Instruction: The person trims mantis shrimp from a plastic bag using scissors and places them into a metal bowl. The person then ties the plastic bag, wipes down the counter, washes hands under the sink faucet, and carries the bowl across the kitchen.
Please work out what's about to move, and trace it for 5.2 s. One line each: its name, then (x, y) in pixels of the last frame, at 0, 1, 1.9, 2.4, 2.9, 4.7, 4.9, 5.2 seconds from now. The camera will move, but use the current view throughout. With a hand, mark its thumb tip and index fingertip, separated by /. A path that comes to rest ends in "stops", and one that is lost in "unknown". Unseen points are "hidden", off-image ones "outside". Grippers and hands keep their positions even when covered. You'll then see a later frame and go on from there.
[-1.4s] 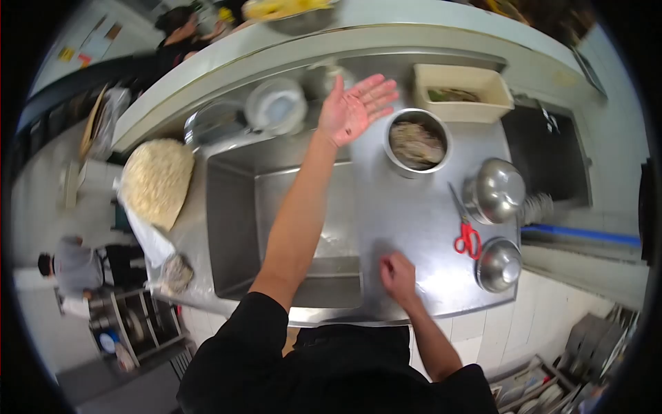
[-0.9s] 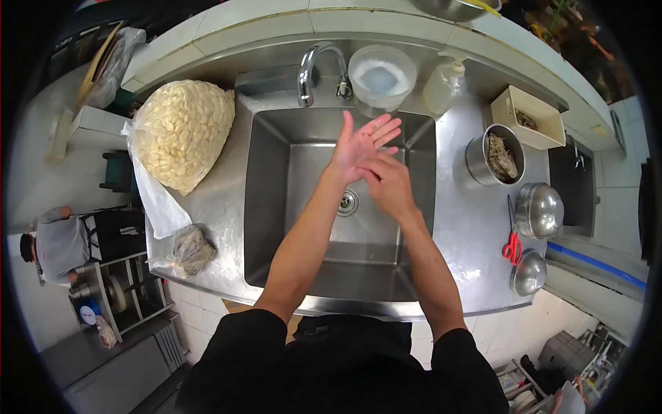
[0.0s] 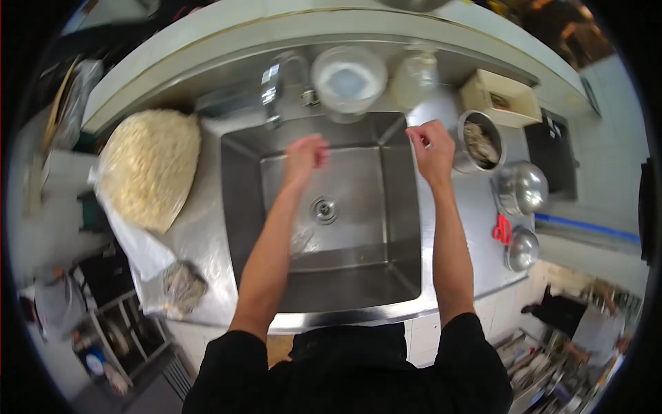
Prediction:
metal bowl of mantis shrimp: (478, 142) (478, 142) (478, 142) (478, 142) (478, 142) (469, 172) (471, 172) (466, 187)
left hand: (316, 134)/(323, 139) (312, 145)/(310, 158) (326, 145)/(320, 153) (283, 164)/(292, 159) (281, 164)/(298, 161) (293, 292)/(285, 286) (296, 328)/(284, 319) (294, 363)/(292, 359)
right hand: (409, 131)/(413, 132) (512, 83)/(509, 80) (511, 82)/(507, 76) (285, 165)/(286, 168) (280, 167)/(283, 167) (425, 306)/(416, 299) (422, 310)/(412, 308) (418, 310)/(411, 309)

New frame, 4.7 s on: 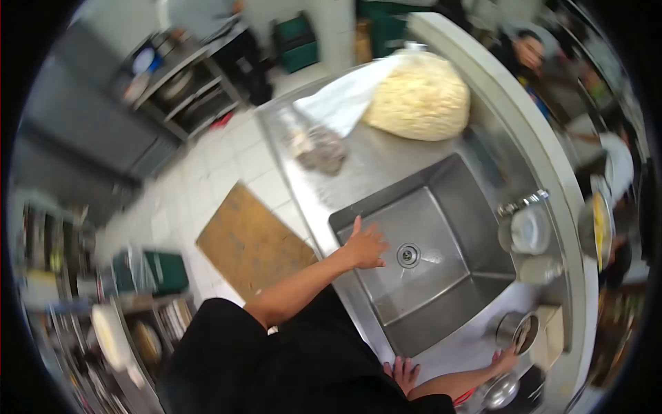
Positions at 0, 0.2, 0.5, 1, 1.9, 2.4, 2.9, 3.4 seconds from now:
metal bowl of mantis shrimp: (517, 332) (517, 334) (511, 336) (409, 221) (238, 227) (232, 241) (218, 258) (233, 232)
left hand: (381, 262)/(379, 253) (356, 278)/(355, 265) (286, 288)/(286, 284) (254, 328)/(258, 330) (267, 334)/(266, 331) (317, 316)/(315, 311) (286, 338)/(283, 335) (238, 326)/(251, 324)
right hand: (400, 371)/(406, 361) (387, 373)/(389, 364) (388, 369)/(391, 363) (393, 212)/(410, 205) (231, 213)/(232, 212) (221, 229)/(225, 227) (211, 244)/(213, 244) (226, 220)/(230, 220)

